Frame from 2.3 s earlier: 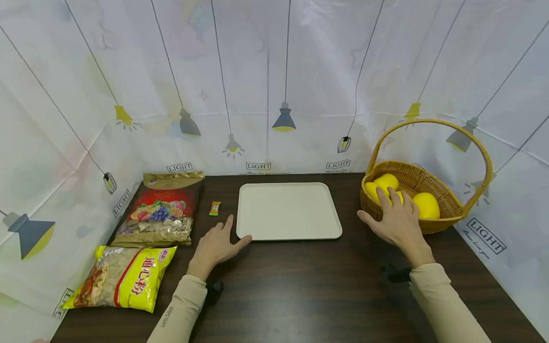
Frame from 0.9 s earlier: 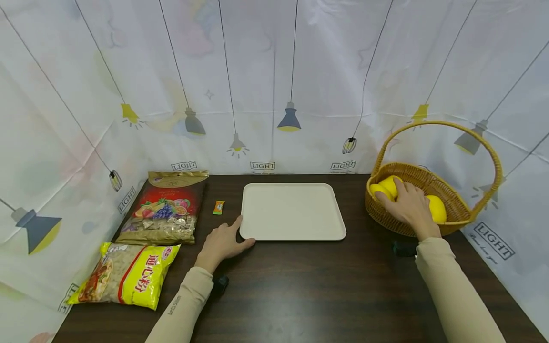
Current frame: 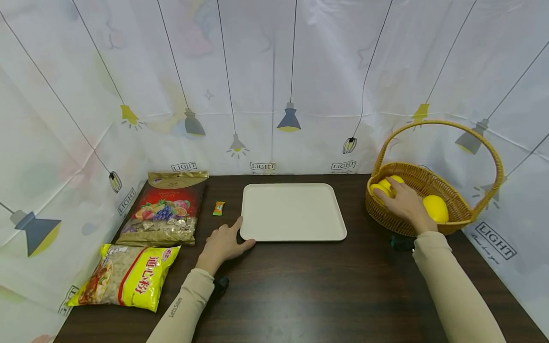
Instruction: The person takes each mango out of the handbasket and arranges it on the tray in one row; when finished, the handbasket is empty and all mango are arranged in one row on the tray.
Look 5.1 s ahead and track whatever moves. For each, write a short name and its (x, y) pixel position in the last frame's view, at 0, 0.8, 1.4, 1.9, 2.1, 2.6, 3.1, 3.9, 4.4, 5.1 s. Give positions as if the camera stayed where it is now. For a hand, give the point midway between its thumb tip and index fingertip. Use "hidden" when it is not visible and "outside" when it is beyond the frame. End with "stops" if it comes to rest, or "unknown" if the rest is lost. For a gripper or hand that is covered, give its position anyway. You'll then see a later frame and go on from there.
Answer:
yellow mango: (380, 191) (381, 191) (389, 189) (389, 180) (384, 179) (357, 190) (332, 202) (310, 208) (285, 206) (264, 204)
right hand: (387, 184) (381, 187) (392, 176) (390, 170) (383, 171) (357, 183) (332, 197) (314, 201) (291, 202) (270, 200)

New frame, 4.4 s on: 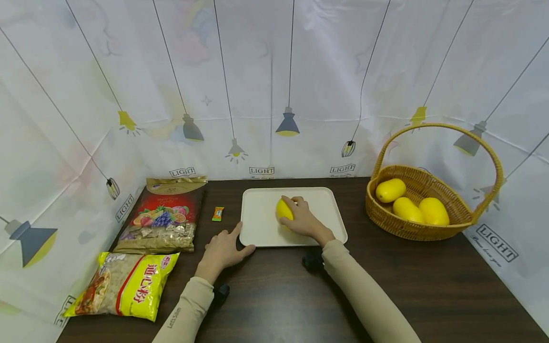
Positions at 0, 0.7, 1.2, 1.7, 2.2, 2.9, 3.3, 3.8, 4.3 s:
yellow mango: (285, 211) (264, 209) (251, 207) stops
right hand: (291, 206) (270, 204) (257, 201) (253, 200) (265, 197) (301, 195) (327, 192) (371, 189) (397, 193)

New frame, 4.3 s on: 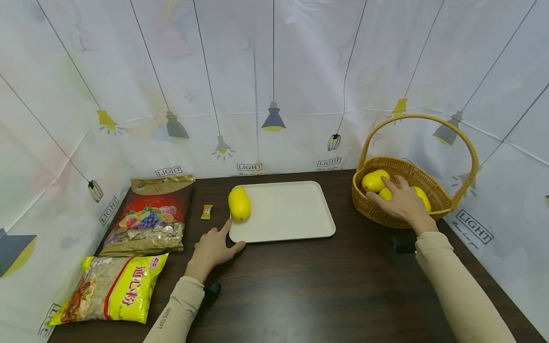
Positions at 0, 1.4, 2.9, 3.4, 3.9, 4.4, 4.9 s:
yellow mango: (389, 196) (391, 195) (387, 183) (373, 181) (342, 190) (314, 203) (303, 207)
right hand: (382, 185) (387, 188) (388, 176) (375, 174) (343, 186) (318, 201) (305, 204)

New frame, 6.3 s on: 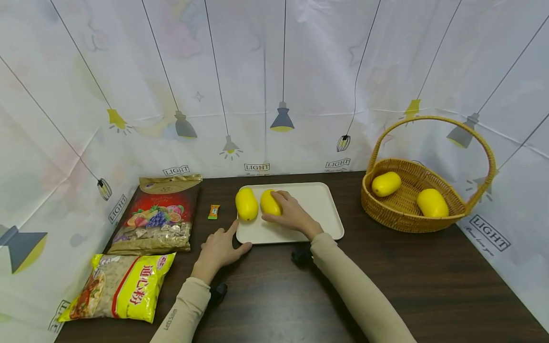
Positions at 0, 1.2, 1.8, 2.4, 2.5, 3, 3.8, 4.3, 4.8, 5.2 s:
right hand: (276, 203) (276, 200) (291, 196) (324, 189) (329, 187) (358, 184) (396, 180) (396, 177) (391, 177) (387, 178)

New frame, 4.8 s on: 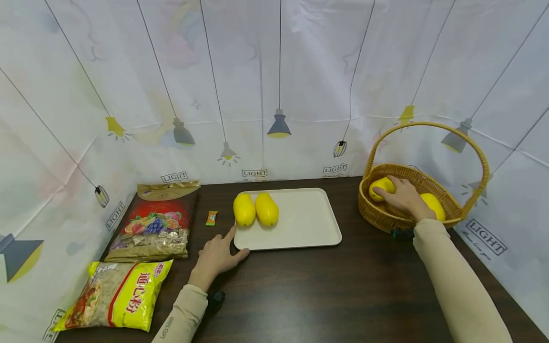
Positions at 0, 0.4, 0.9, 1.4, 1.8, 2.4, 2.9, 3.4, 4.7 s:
yellow mango: (383, 189) (384, 187) (384, 188) (391, 188) (396, 188) (389, 187) (373, 192) (348, 201) (306, 213)
right hand: (388, 182) (384, 183) (385, 188) (391, 188) (395, 187) (390, 188) (375, 195) (350, 204) (310, 215)

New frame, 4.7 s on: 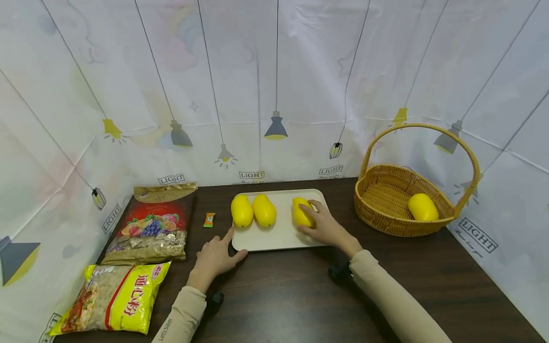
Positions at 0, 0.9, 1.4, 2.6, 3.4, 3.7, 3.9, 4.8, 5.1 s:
yellow mango: (303, 213) (287, 210) stops
right hand: (307, 215) (292, 211) (294, 209) (368, 195) (409, 193) (411, 193) stops

